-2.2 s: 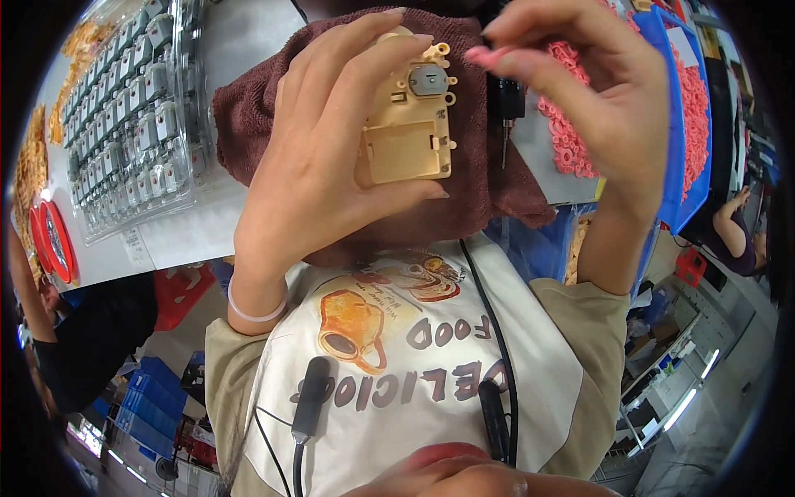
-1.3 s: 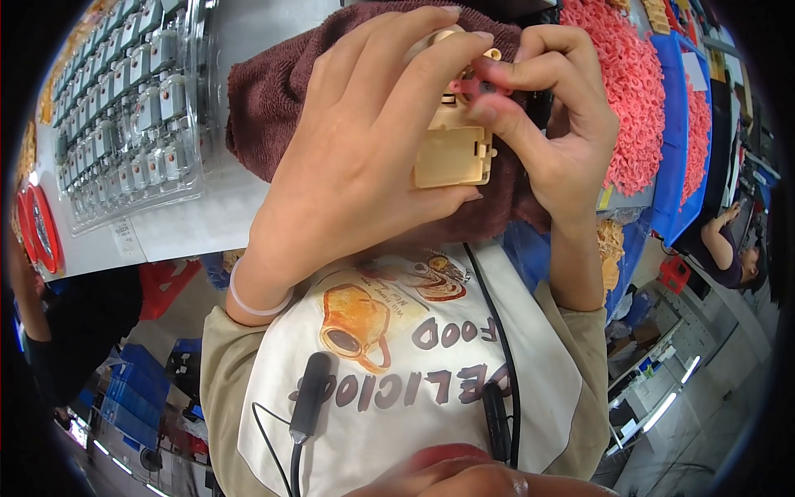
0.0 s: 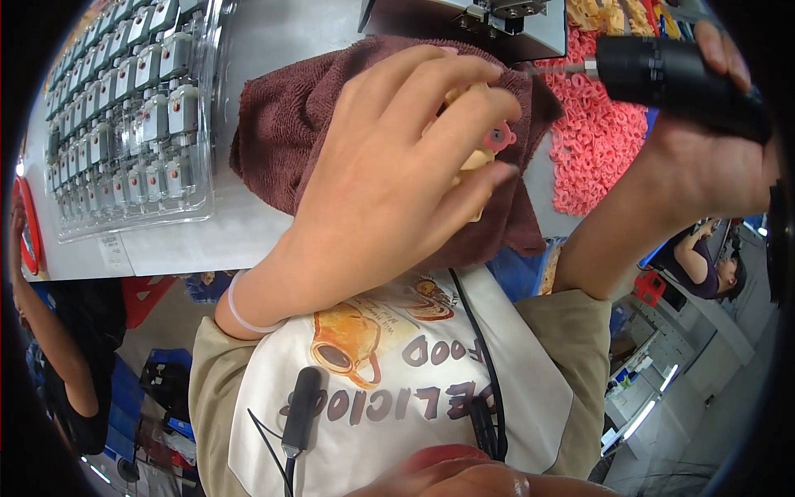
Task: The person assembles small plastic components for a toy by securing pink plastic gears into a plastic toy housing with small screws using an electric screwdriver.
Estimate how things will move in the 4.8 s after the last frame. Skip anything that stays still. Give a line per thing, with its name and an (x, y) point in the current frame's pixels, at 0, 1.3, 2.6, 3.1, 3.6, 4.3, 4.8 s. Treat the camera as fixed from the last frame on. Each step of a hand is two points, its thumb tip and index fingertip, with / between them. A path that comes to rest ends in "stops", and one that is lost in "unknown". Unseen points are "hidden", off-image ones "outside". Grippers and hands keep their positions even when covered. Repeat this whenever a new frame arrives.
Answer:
beige plastic toy housing: (470, 155) (471, 157) hidden hidden (469, 159) (476, 169) (476, 171)
pink plastic gear: (497, 135) (501, 139) hidden hidden (504, 136) (514, 137) (512, 139)
black electric screwdriver: (671, 80) outside (666, 159) (669, 147) (685, 141) (670, 23) (654, 16)
left hand: (479, 174)/(511, 101) (471, 150)/(494, 119) unknown

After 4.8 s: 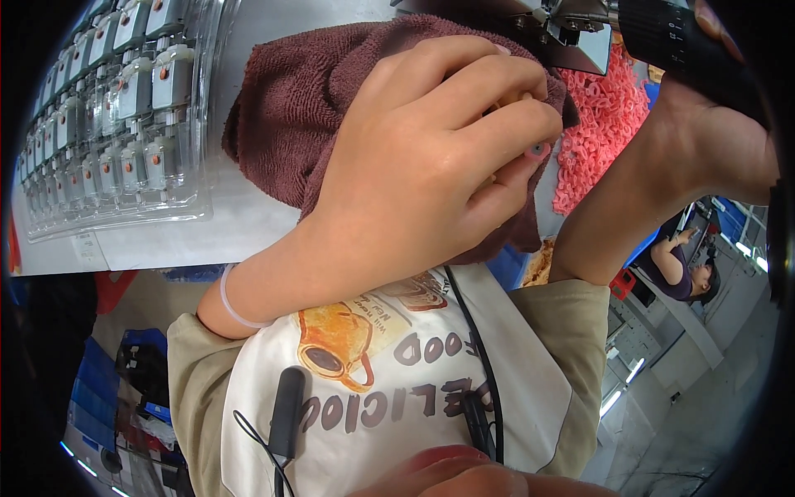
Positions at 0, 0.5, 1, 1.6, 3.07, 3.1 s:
black electric screwdriver: (686, 50) (681, 28) (669, 42) (688, 212) (647, 231) (647, 233)
small metal screw: hidden hidden hidden (551, 155) (538, 170) (541, 172)
left hand: (509, 150)/(538, 131) (507, 155)/(535, 131) (503, 152)/(529, 130) (506, 157)/(533, 136) (507, 135)/(520, 97) (508, 136)/(521, 98)

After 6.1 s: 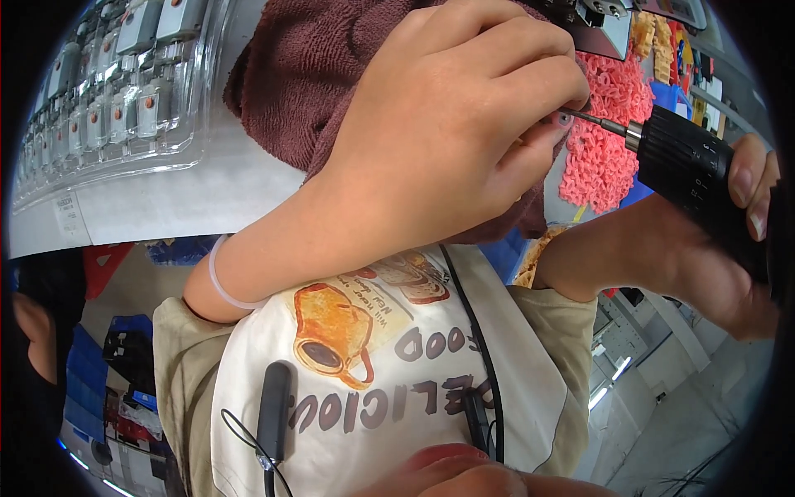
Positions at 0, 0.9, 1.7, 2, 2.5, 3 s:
beige plastic toy housing: hidden hidden hidden (522, 121) (499, 114) (148, 318)
pink plastic gear: (562, 119) (565, 122) (564, 111) (558, 98) (540, 83) (143, 287)
black electric screwdriver: (698, 180) hidden (671, 174) (684, 155) (674, 216) (668, 218)
small metal screw: (564, 118) (567, 118) (556, 106) (560, 98) (541, 82) hidden
left hand: (524, 117)/(572, 74) (539, 108)/(598, 71) (559, 87)/(623, 58) (555, 85)/(625, 67) (496, 129)/(590, 43) (197, 368)/(120, 240)

